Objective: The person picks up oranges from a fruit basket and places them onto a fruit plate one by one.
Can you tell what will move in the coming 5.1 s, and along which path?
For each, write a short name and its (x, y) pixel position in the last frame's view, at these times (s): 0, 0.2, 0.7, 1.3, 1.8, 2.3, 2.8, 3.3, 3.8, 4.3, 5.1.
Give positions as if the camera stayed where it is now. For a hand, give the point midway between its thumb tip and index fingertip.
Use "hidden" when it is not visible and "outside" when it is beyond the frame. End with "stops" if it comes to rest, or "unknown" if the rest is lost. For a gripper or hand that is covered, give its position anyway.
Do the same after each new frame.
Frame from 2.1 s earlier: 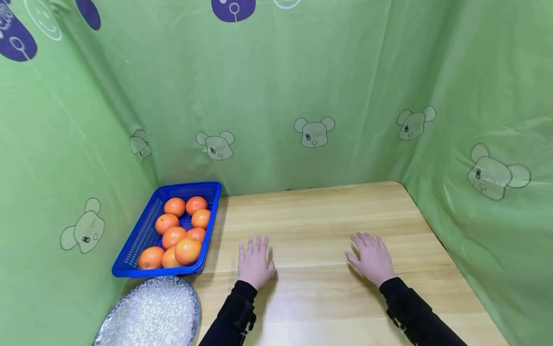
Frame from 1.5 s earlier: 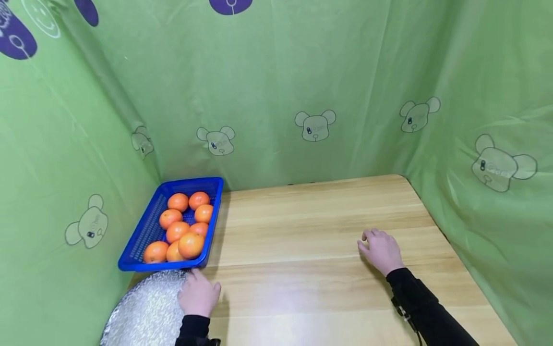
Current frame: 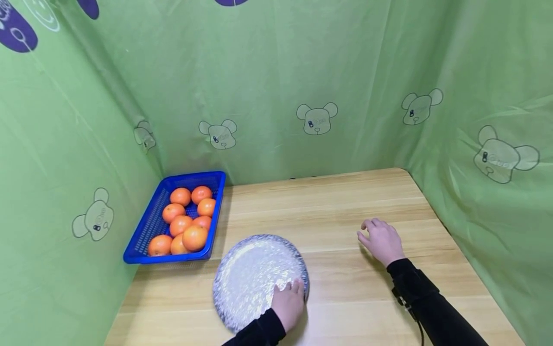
speckled grey plate: (261, 284) (282, 266) (319, 250) stops
blue plastic basket: (178, 218) (178, 218) (178, 218) (178, 218) (178, 218) (188, 226) (199, 234) (205, 238) stops
orange: (194, 238) (194, 238) (194, 238) (194, 238) (194, 238) (194, 238) (218, 257) (226, 263) (228, 262) (247, 226) (301, 220)
orange: (202, 225) (202, 225) (202, 225) (202, 225) (202, 225) (202, 225) (224, 241) (231, 246) stops
orange: (206, 208) (206, 208) (206, 208) (206, 208) (206, 208) (206, 208) (229, 222) (235, 225) stops
orange: (181, 226) (181, 226) (181, 226) (181, 226) (181, 226) (181, 226) (200, 242) (205, 247) stops
orange: (179, 246) (179, 246) (179, 246) (179, 246) (179, 246) (179, 246) (201, 265) (207, 271) hidden hidden (215, 268)
orange: (201, 195) (201, 195) (201, 195) (201, 195) (201, 195) (201, 195) (220, 207) (225, 210) stops
left hand: (303, 289) (317, 285) (329, 286) (327, 292) unknown

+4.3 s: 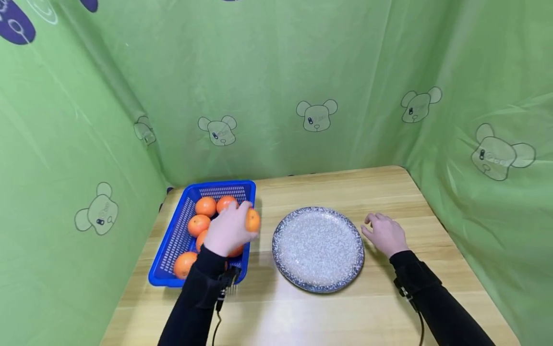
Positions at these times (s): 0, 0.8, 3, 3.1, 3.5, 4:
orange: (248, 221) (300, 216) stops
orange: (232, 242) (232, 242) hidden (249, 209) (283, 218) (286, 231)
left hand: (258, 219) (308, 213) unknown

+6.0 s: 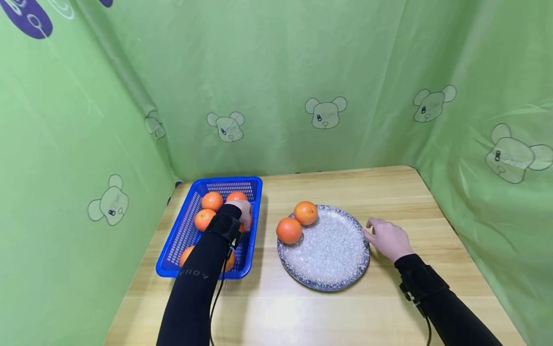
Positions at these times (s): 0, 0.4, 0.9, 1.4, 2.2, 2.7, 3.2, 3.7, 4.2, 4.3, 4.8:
orange: (242, 220) (256, 202) (297, 236) (297, 252) (295, 251) (299, 255) stops
orange: (218, 233) (218, 233) (218, 233) (218, 233) (218, 233) (218, 233) (218, 233) (219, 236) (224, 234) (226, 230) (245, 201)
left hand: (251, 221) (268, 201) (306, 236) (310, 251) (308, 251) (294, 218) (238, 198) (226, 238) (229, 235) (230, 231) (253, 197)

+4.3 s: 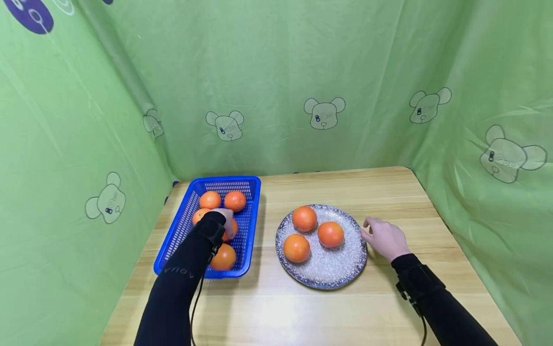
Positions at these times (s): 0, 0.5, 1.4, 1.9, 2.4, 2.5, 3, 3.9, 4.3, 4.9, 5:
orange: (226, 229) (246, 200) (293, 212) (294, 220) (295, 225) (295, 226) (292, 230) stops
orange: (223, 257) (223, 257) (223, 257) (223, 257) (223, 257) (223, 257) (223, 257) (223, 257) (221, 258) (225, 243) (227, 232)
left hand: (229, 230) (253, 196) (300, 210) (300, 218) (301, 221) (301, 222) (296, 205) (238, 239) (228, 265) (232, 242) (235, 231)

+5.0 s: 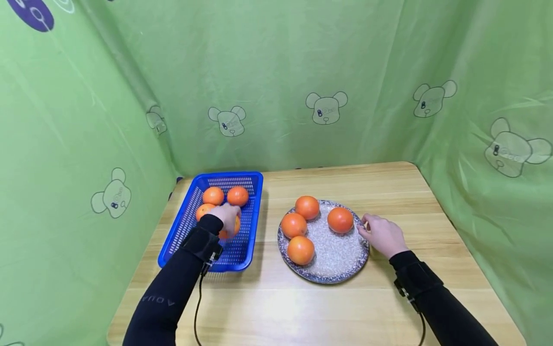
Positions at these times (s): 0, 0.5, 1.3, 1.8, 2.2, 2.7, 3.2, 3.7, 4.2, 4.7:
orange: (228, 226) (270, 198) (319, 226) (322, 230) (332, 231) (340, 229) (321, 221) (319, 226) stops
left hand: (238, 225) (277, 195) (323, 218) (313, 217) (281, 216) (278, 224) (279, 227) stops
right hand: (362, 226) (352, 221) (319, 229) (319, 232) (327, 233) (333, 229) (316, 223) (315, 227) (315, 224) (355, 215)

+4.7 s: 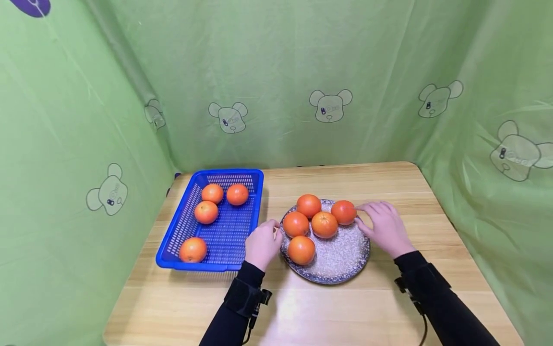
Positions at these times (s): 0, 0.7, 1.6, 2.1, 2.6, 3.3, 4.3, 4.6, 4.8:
orange: (237, 194) (237, 194) hidden hidden (249, 184) (315, 224) (341, 228) (346, 231) (348, 230)
left hand: (282, 228) (271, 202) unknown
right hand: (358, 215) (376, 227) (377, 234) (372, 233) (363, 227) (316, 229) (337, 227) (342, 230) (343, 229)

